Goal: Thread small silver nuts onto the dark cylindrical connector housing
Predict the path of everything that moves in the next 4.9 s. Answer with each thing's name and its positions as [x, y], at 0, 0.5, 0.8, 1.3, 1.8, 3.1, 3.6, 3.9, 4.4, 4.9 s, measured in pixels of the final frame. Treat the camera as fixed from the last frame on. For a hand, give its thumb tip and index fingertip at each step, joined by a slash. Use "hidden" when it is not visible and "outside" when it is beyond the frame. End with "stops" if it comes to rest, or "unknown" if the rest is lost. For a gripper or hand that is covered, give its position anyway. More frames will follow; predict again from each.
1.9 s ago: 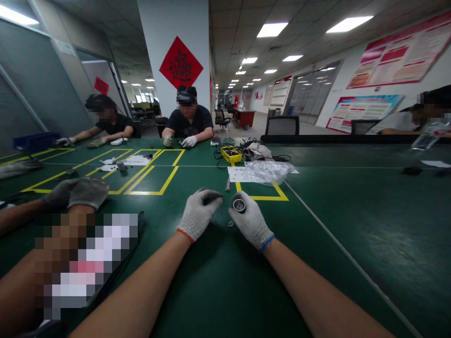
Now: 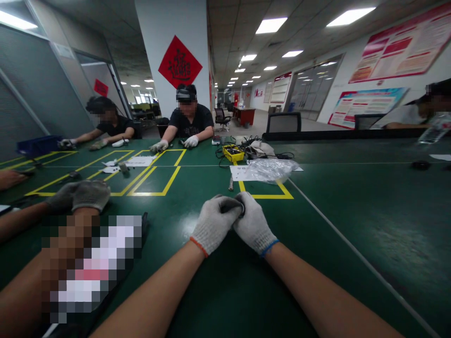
dark cylindrical connector housing: [240, 208] [248, 205] [248, 203] [246, 205] [246, 207] [253, 200] [249, 199] [250, 199] [241, 208] [215, 194]
left hand: [239, 209]/[243, 208] [239, 211]/[250, 206] [245, 215]/[253, 204] [244, 215]/[246, 196] [244, 217]/[247, 204] [235, 217]/[244, 200] [239, 220]/[244, 202] [239, 217]/[241, 200] [245, 217]/[247, 202] [219, 198]/[218, 188]
right hand: [231, 212]/[234, 208] [236, 207]/[239, 202] [239, 207]/[241, 201] [234, 206]/[238, 202] [234, 207]/[236, 204] [242, 204]/[244, 198] [240, 200]/[243, 196] [242, 196]/[247, 193] [245, 201]/[242, 191] [249, 197]/[246, 187]

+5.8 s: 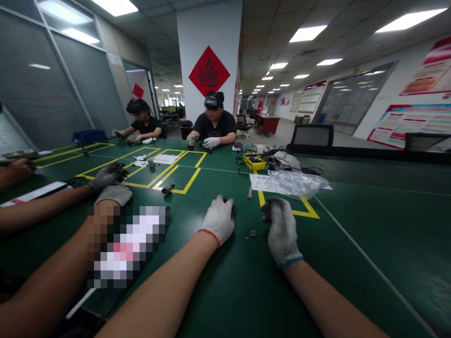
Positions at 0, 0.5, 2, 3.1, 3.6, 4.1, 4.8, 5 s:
dark cylindrical connector housing: [232, 210] [227, 205] [227, 160] hidden hidden hidden hidden hidden
dark cylindrical connector housing: [167, 191] [167, 191] [167, 191] hidden [236, 192] [247, 203] [271, 203] [263, 204]
left hand: [230, 211]/[233, 205] [237, 222]/[230, 209] [231, 180]/[225, 180] [184, 190]/[180, 188] [233, 195]/[229, 182] [246, 211]/[245, 193] [248, 237]/[242, 233] [245, 234]/[242, 232]
right hand: [270, 199]/[267, 200] [264, 204]/[270, 200] [258, 204]/[255, 203] [255, 203]/[252, 206] [252, 209]/[256, 191] [253, 214]/[249, 200] [259, 203]/[270, 199] [255, 206]/[263, 200]

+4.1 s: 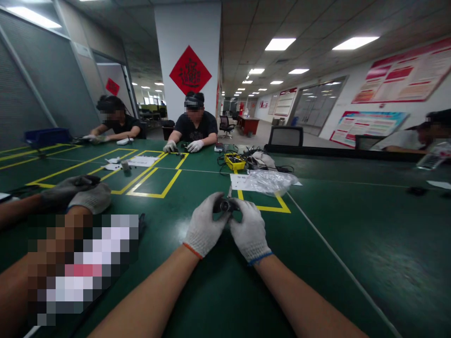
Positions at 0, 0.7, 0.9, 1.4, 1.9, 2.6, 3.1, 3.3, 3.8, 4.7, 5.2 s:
dark cylindrical connector housing: [225, 206] [247, 204] [239, 206] [240, 205] [240, 204] [241, 214] [242, 214] [244, 215] [244, 217] [239, 224] [238, 225]
left hand: [226, 213]/[224, 196] [228, 240]/[222, 236] [225, 237]/[222, 235] [225, 229]/[222, 228] [226, 230]/[225, 229] [224, 215]/[227, 214] [225, 217]/[228, 214] [223, 213]/[226, 210] [230, 215]/[233, 211] [238, 225]/[240, 226] [236, 226]/[239, 228]
right hand: [232, 216]/[228, 203] [237, 205]/[248, 200] [233, 208]/[241, 202] [233, 208]/[239, 199] [233, 207]/[241, 199] [232, 214]/[235, 214] [231, 213]/[233, 212] [231, 214]/[233, 213] [232, 219]/[233, 219] [224, 226]/[227, 228] [225, 227]/[228, 229]

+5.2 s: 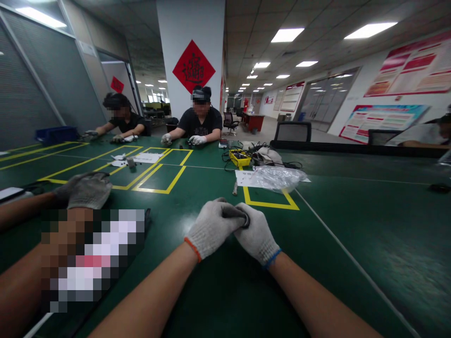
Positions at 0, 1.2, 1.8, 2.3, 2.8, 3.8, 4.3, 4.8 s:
dark cylindrical connector housing: [245, 220] [255, 209] [258, 206] [244, 206] [248, 200] [249, 202] [245, 206] [242, 212]
left hand: [242, 221]/[245, 223] [237, 219]/[247, 203] [235, 231]/[240, 228] [234, 228]/[232, 226] [235, 229]/[235, 221] [227, 219]/[229, 217] [226, 203]/[226, 199] [241, 211]/[242, 210]
right hand: [231, 222]/[234, 224] [243, 211]/[244, 206] [246, 207]/[252, 201] [238, 208]/[245, 201] [241, 202]/[247, 194] [241, 204]/[244, 196] [238, 208]/[239, 204] [235, 219]/[233, 214]

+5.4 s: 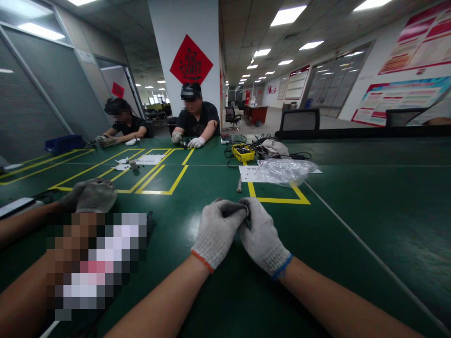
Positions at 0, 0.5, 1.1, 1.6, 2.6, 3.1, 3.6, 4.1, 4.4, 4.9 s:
dark cylindrical connector housing: [245, 211] [245, 212] [244, 211] [245, 213] [245, 213] [253, 211] [254, 208] [259, 205] [258, 206] [251, 211]
left hand: [243, 212]/[247, 212] [242, 213]/[246, 214] [244, 209]/[245, 210] [247, 211]/[247, 211] [246, 211]/[249, 211] [231, 204]/[233, 208] [235, 206]/[238, 208] [234, 209]/[238, 203] [235, 208]/[239, 207] [242, 210]/[245, 207]
right hand: [241, 218]/[236, 208] [241, 220]/[237, 209] [242, 216]/[238, 207] [243, 217]/[239, 208] [243, 216]/[239, 208] [238, 207]/[239, 206] [237, 207]/[238, 208] [241, 205]/[242, 206] [238, 206]/[242, 209] [236, 215]/[238, 212]

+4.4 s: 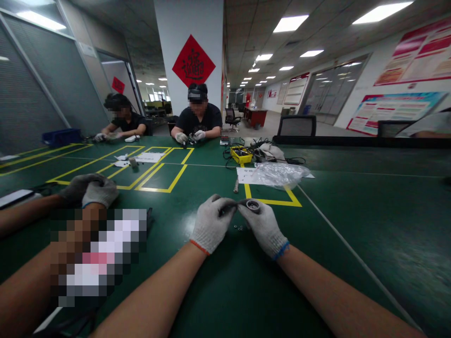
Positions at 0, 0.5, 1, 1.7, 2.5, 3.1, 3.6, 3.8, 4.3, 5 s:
dark cylindrical connector housing: [253, 206] [246, 210] [246, 212] [243, 213] [244, 213] [245, 214] [244, 213] [245, 211] [245, 211] [243, 216]
left hand: [231, 207]/[235, 206] [238, 209]/[240, 206] [241, 214]/[242, 213] [231, 204]/[239, 204] [243, 219]/[243, 217] [243, 221]/[244, 220] [241, 217]/[241, 219] [244, 220]/[244, 218] [244, 219]/[244, 218] [240, 219]/[240, 223]
right hand: [234, 205]/[237, 208] [232, 213]/[234, 211] [235, 218]/[234, 214] [230, 214]/[235, 215] [234, 216]/[235, 217] [233, 218]/[235, 219] [232, 218]/[233, 218] [235, 216]/[234, 215] [236, 215]/[235, 215] [233, 218]/[232, 220]

